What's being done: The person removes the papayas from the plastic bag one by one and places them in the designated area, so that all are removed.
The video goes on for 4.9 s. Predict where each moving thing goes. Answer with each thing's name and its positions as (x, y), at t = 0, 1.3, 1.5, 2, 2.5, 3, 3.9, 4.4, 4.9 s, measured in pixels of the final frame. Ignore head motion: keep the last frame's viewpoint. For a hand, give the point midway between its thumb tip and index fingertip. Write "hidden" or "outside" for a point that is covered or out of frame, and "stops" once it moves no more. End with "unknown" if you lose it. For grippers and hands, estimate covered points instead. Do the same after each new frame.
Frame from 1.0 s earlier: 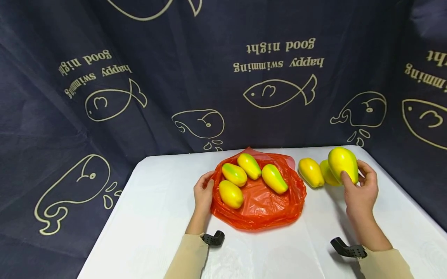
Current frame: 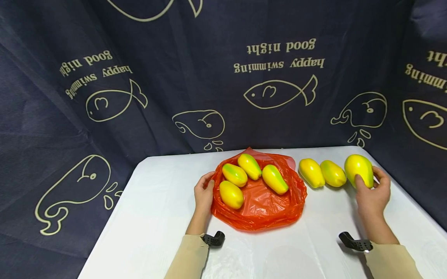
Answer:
yellow-green papaya: (359, 171) (357, 180) stops
right hand: (370, 171) (368, 179) (368, 179) (370, 181) (365, 177) (349, 168) (307, 170) (283, 176) (259, 183)

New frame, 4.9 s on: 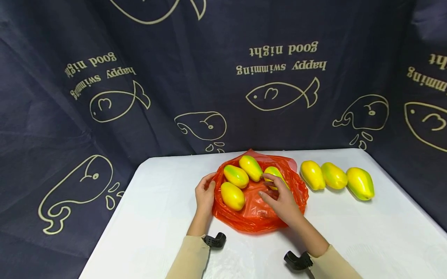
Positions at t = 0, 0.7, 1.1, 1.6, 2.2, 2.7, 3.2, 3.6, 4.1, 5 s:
yellow papaya: (233, 197) (233, 197) (233, 197) (233, 196) (233, 196) (233, 195) (234, 195) (236, 195) (235, 199) (242, 196)
right hand: (261, 184) (247, 189) (241, 192) (237, 195) (235, 195) (236, 196) (237, 195) (243, 193) (240, 196) (247, 193)

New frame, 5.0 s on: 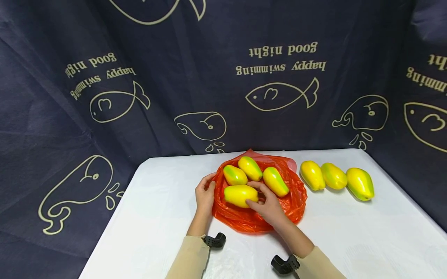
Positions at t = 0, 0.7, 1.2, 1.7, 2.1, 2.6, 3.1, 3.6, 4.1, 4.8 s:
yellow papaya: (242, 196) (255, 192) (266, 187) (279, 188) (290, 189) (304, 191) (325, 193) (337, 195) (337, 199) (338, 200)
right hand: (247, 193) (261, 190) (275, 185) (287, 185) (300, 185) (316, 187) (337, 190) (348, 193) (350, 195) (355, 194)

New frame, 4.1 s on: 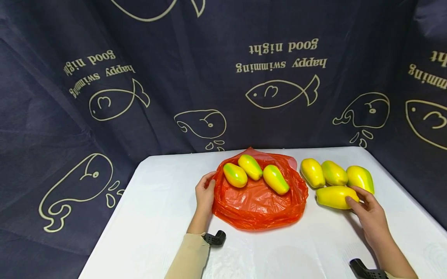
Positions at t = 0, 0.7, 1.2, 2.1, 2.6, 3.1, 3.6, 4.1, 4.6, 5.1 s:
left hand: (215, 176) (215, 177) (215, 176) (215, 177) (215, 176) (215, 177) (215, 176) (215, 174) (223, 167) (237, 163)
right hand: (350, 193) (355, 193) (356, 191) (326, 170) (299, 165) (295, 165) (291, 169) stops

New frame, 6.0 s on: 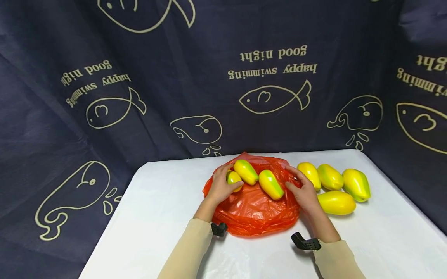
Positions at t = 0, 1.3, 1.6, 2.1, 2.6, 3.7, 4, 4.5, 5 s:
yellow-green papaya: (233, 181) (231, 180) (229, 179) (226, 175) (217, 171) (199, 174) (196, 177) (195, 180) (195, 181)
left hand: (238, 174) (235, 180) (234, 178) (231, 173) (221, 168) (201, 171) (199, 174) (198, 178) (198, 179)

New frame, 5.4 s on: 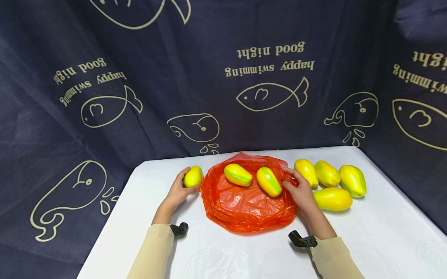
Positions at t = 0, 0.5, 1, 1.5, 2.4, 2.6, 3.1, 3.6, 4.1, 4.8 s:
left hand: (193, 178) (194, 178) (193, 174) (202, 167) (230, 167) (234, 168) (236, 171) (237, 174) stops

